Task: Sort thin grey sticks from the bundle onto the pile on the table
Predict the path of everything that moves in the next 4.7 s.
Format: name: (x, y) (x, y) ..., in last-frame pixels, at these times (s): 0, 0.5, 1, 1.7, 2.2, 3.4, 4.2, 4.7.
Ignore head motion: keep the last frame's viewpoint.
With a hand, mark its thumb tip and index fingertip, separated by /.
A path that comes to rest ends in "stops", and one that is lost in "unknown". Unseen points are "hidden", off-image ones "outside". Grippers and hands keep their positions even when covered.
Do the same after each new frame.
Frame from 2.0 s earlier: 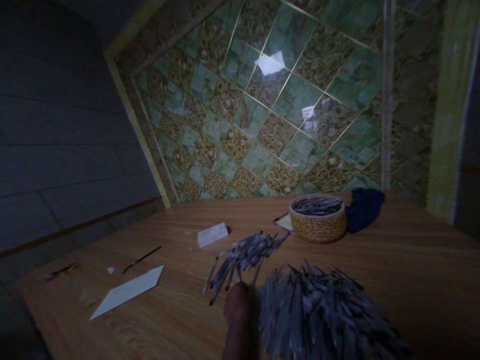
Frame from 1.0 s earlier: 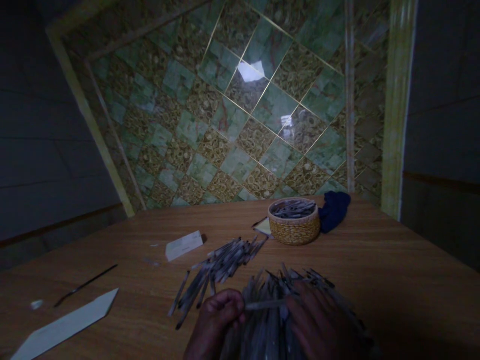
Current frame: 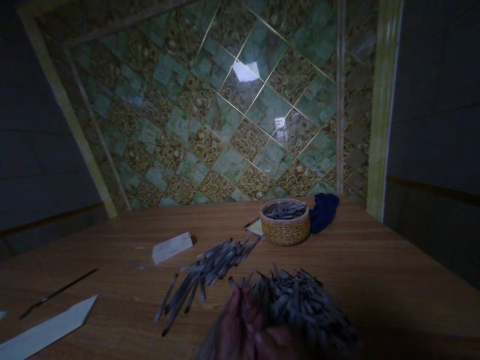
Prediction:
thin grey stick: (241, 303) (210, 293) (248, 299) (257, 332) (253, 334) (254, 337) stops
left hand: (241, 289)/(246, 292) (200, 274)/(206, 276) (251, 288)/(259, 296) (270, 306)/(278, 324) (267, 307)/(275, 326) (268, 311)/(275, 329) stops
right hand: (249, 322)/(256, 359) (254, 331)/(252, 333) (280, 296)/(266, 290) (274, 290)/(283, 305) (274, 297)/(275, 300) (276, 300)/(276, 303) (282, 300)/(280, 301) (278, 304)/(278, 304)

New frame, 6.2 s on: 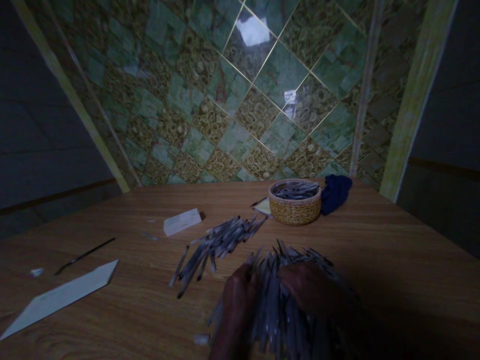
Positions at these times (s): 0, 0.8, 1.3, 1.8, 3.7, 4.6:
left hand: (254, 275)/(256, 272) (246, 271)/(250, 275) (245, 270)/(249, 273) (241, 267)/(244, 271) (247, 240)/(243, 243) (282, 278)/(279, 286)
right hand: (288, 281)/(286, 288) (277, 257)/(279, 262) (272, 243)/(274, 239) (279, 244)/(284, 245) (350, 259)/(359, 265) (287, 294)/(288, 291)

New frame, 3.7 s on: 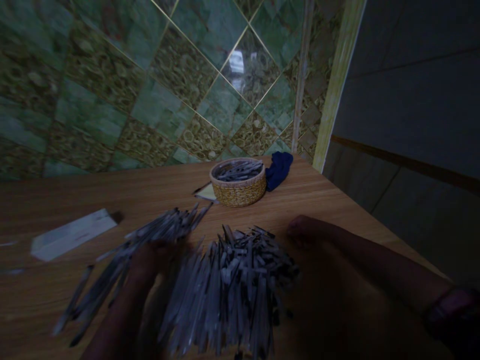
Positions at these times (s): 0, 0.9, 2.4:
thin grey stick: hidden (198, 273) (142, 317)
left hand: (176, 246)/(170, 251) (213, 285)/(211, 293) (140, 288)/(151, 294)
right hand: (284, 234)/(291, 237) (221, 298)/(223, 293) (236, 292)/(239, 298)

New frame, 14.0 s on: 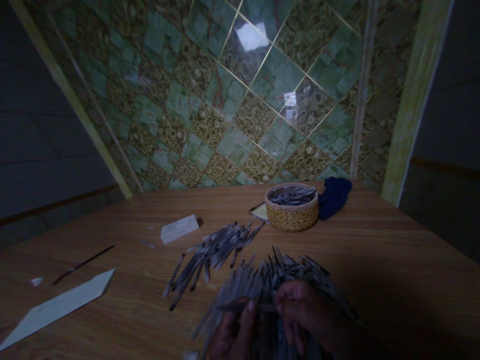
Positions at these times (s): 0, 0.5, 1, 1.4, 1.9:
thin grey stick: (249, 307) (249, 308) (246, 304) (213, 302) hidden
right hand: (277, 310)/(273, 311) (275, 305)/(270, 308) (282, 304)/(277, 305) (305, 254)/(306, 257) (291, 286)/(286, 288)

